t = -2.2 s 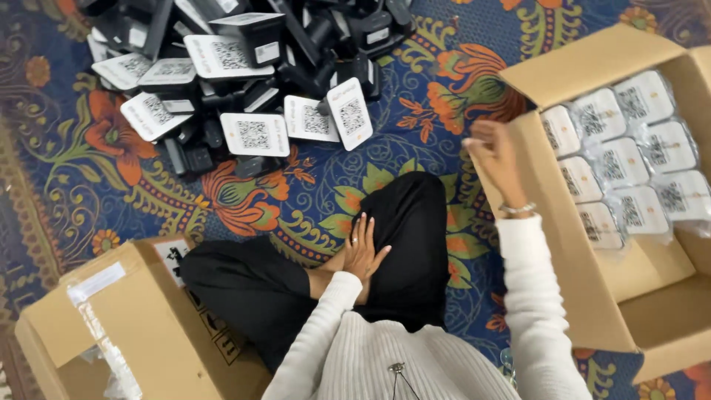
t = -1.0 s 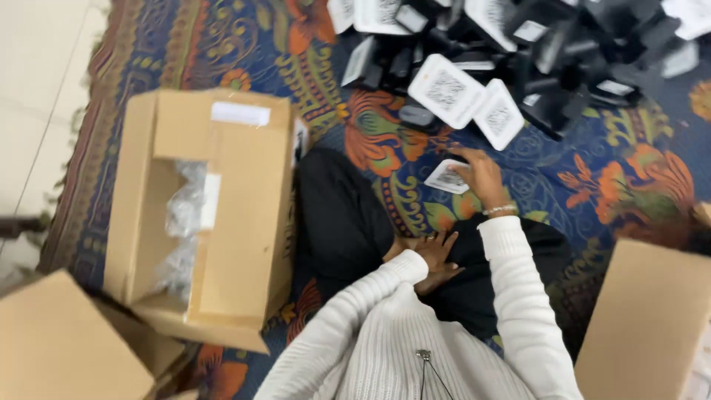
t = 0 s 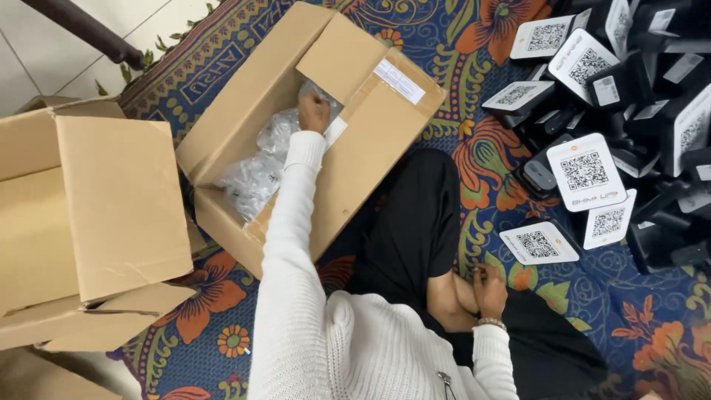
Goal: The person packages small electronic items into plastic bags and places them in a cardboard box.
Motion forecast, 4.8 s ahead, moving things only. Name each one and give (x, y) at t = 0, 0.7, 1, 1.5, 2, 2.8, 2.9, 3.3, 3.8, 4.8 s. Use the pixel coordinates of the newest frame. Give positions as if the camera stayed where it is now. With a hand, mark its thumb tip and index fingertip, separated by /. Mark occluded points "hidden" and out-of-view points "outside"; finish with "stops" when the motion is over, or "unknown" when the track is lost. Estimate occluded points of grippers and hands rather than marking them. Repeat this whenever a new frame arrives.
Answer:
clear plastic zip bag: (320, 102) (320, 136) (471, 207) (533, 268) (519, 284) (523, 283) (519, 283) (516, 283) (494, 277) (517, 287)
left hand: (327, 98)/(322, 97) (259, 93)/(276, 101) (443, 135)/(453, 135) (449, 199)/(460, 219) (538, 243)/(549, 227) (526, 236)/(521, 236) (523, 235)/(519, 234) (516, 228)/(514, 226) (509, 195)/(504, 195) (507, 212)/(502, 209)
right hand: (477, 269)/(478, 266) (472, 259)/(472, 254) (506, 243)/(490, 216) (595, 280)/(590, 273) (583, 287)/(581, 278) (575, 288)/(574, 280) (572, 287)/(570, 280) (569, 286)/(567, 277) (529, 285)/(547, 273) (590, 314)/(589, 312)

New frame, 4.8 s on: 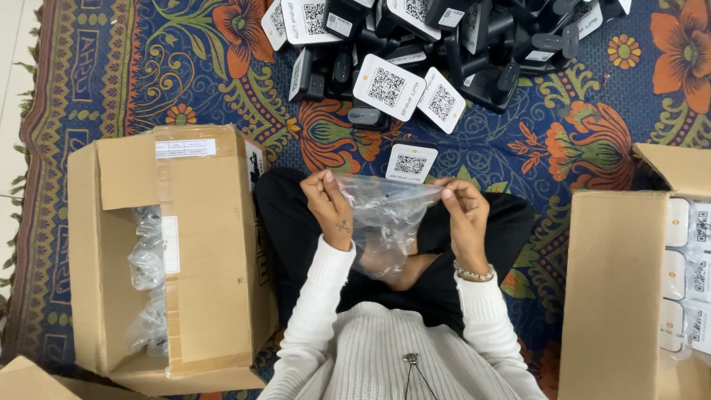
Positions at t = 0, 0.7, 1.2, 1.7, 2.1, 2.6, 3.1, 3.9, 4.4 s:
clear plastic zip bag: (384, 220) (412, 209) (410, 183) (410, 199) (463, 215) (493, 204) (480, 190) (486, 200) (481, 209)
left hand: (328, 176)/(326, 175) (424, 182)/(419, 176) (375, 156)/(378, 158) (352, 160)/(356, 163) (386, 164)/(384, 163) (437, 165)/(443, 153) (427, 155)/(424, 141) (411, 193)/(405, 187) (401, 213)/(403, 206)
right hand: (445, 191)/(444, 190) (447, 176)/(447, 166) (470, 204)/(477, 187) (463, 208)/(496, 214) (555, 223)/(565, 222) (571, 201)/(579, 196) (541, 234)/(525, 232) (544, 243)/(541, 240) (515, 255)/(520, 250)

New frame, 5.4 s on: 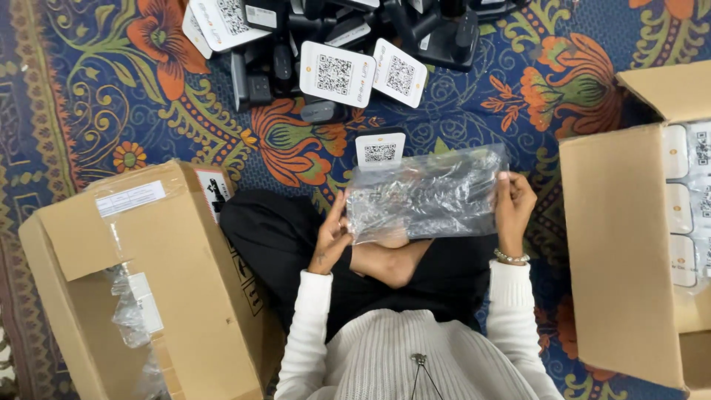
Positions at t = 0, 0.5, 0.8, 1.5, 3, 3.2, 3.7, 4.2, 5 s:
black payment speaker with white QR code face: (380, 151) (380, 151) (380, 151) (380, 151) (474, 148) (443, 214) (405, 189) (384, 204) (372, 192)
clear plastic zip bag: (425, 197) (309, 144) (327, 168) (323, 165) (345, 183) (348, 180) (332, 178) (339, 180) (391, 195)
left hand: (351, 237)/(340, 193) (370, 217)/(358, 180) (367, 184)/(358, 157) (341, 190)/(329, 173) (349, 194)/(345, 160) (354, 196)/(355, 160) (356, 211)/(357, 170) (386, 223)/(388, 182) (415, 236)/(422, 224)
right hand: (499, 177)/(497, 179) (376, 182)/(374, 180) (373, 180)/(370, 178) (355, 171)/(337, 166) (505, 141)/(493, 134) (465, 173)/(448, 168) (425, 183)/(429, 165) (404, 204)/(413, 180) (388, 195)/(401, 169)

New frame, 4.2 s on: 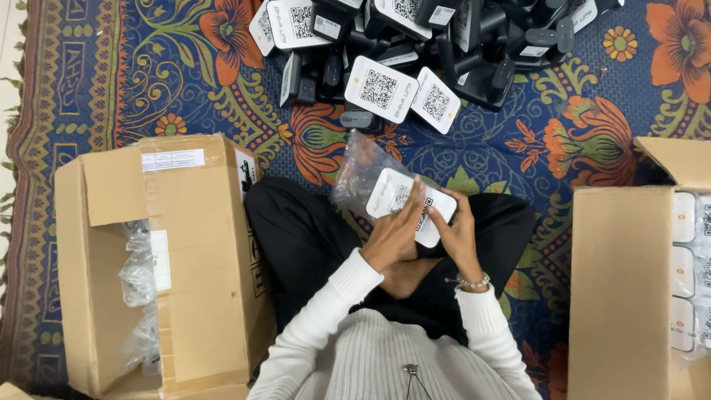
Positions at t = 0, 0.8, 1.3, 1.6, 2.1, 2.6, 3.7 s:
black payment speaker with white QR code face: (411, 206) (397, 196) (397, 190) (390, 191) (403, 189) (402, 181) (392, 183)
clear plastic zip bag: (372, 178) (414, 203) (408, 202) (404, 209) (408, 185) (405, 178) (399, 180)
left hand: (408, 226)/(419, 186) (433, 242)/(441, 232) (407, 234)/(404, 224) (399, 237)/(403, 217) (363, 188)/(360, 185) (379, 178)/(387, 164) (398, 232)/(408, 210)
right hand: (427, 211)/(440, 191) (409, 205)/(425, 184) (421, 219)/(429, 191) (436, 248)/(436, 204) (460, 173)/(465, 171) (435, 176)/(440, 173) (403, 181)/(407, 148)

